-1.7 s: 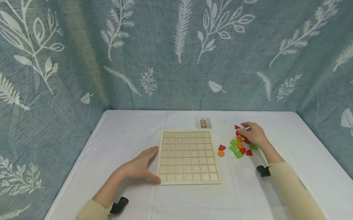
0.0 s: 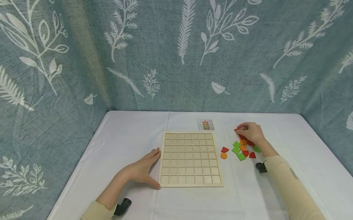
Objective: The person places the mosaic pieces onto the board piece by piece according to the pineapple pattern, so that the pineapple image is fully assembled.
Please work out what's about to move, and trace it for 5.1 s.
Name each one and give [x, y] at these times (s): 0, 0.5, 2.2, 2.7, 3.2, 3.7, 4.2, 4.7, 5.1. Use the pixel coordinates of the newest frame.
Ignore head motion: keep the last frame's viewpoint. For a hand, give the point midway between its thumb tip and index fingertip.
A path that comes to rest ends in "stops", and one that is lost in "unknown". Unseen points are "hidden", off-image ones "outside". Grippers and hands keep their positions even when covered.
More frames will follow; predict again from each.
red triangle tile: [237, 130] [225, 127] [189, 142] stops
right hand: [228, 129] [217, 127] [183, 141] [188, 138] [216, 133] [238, 136] [239, 137] [237, 136] [236, 135]

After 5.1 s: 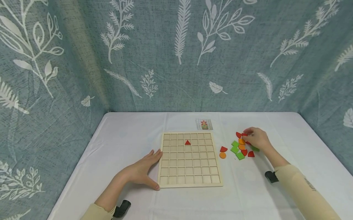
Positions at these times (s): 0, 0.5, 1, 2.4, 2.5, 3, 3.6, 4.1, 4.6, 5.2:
red quarter-circle tile: [244, 134] [244, 134] [234, 133] [195, 147] stops
right hand: [235, 134] [236, 136] [225, 134] [188, 147] [187, 147] [187, 147] [188, 146] [184, 147] [184, 148] [187, 145]

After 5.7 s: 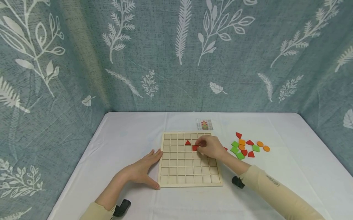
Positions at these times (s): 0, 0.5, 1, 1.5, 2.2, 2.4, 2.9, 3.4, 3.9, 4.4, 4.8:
orange square tile: [242, 142] [242, 142] [242, 142] [242, 142] [242, 142] [242, 142] [242, 141] [237, 138] [215, 138] [195, 144] [190, 147]
right hand: [189, 146] [189, 146] [199, 143] [225, 140] [238, 142] [236, 142] [235, 143] [230, 139] [210, 140] [190, 144] [185, 147]

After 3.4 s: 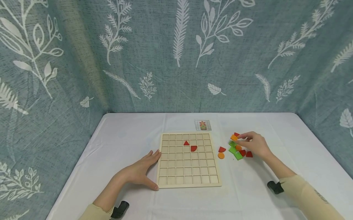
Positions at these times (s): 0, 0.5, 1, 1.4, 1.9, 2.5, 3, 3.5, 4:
orange square tile: [234, 138] [213, 139] [193, 144] [188, 148] stops
right hand: [228, 140] [208, 140] [189, 144] [183, 147] [182, 148] [191, 141] [222, 134] [231, 136] [230, 136]

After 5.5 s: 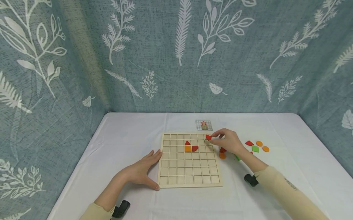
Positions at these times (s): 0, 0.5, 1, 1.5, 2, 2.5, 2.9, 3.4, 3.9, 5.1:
red quarter-circle tile: [208, 137] [193, 141] [184, 147] [181, 148] stops
right hand: [203, 138] [188, 142] [180, 147] [176, 148] [176, 148] [177, 147] [192, 136] [219, 139] [228, 143] [240, 143]

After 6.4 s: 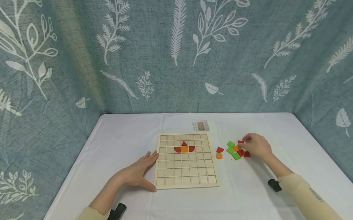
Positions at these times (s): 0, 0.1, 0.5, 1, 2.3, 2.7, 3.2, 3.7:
red quarter-circle tile: [241, 142] [241, 142] [240, 142] [238, 141] [206, 145] [194, 153] stops
right hand: [232, 142] [233, 143] [231, 142] [230, 142] [198, 146] [186, 154] stops

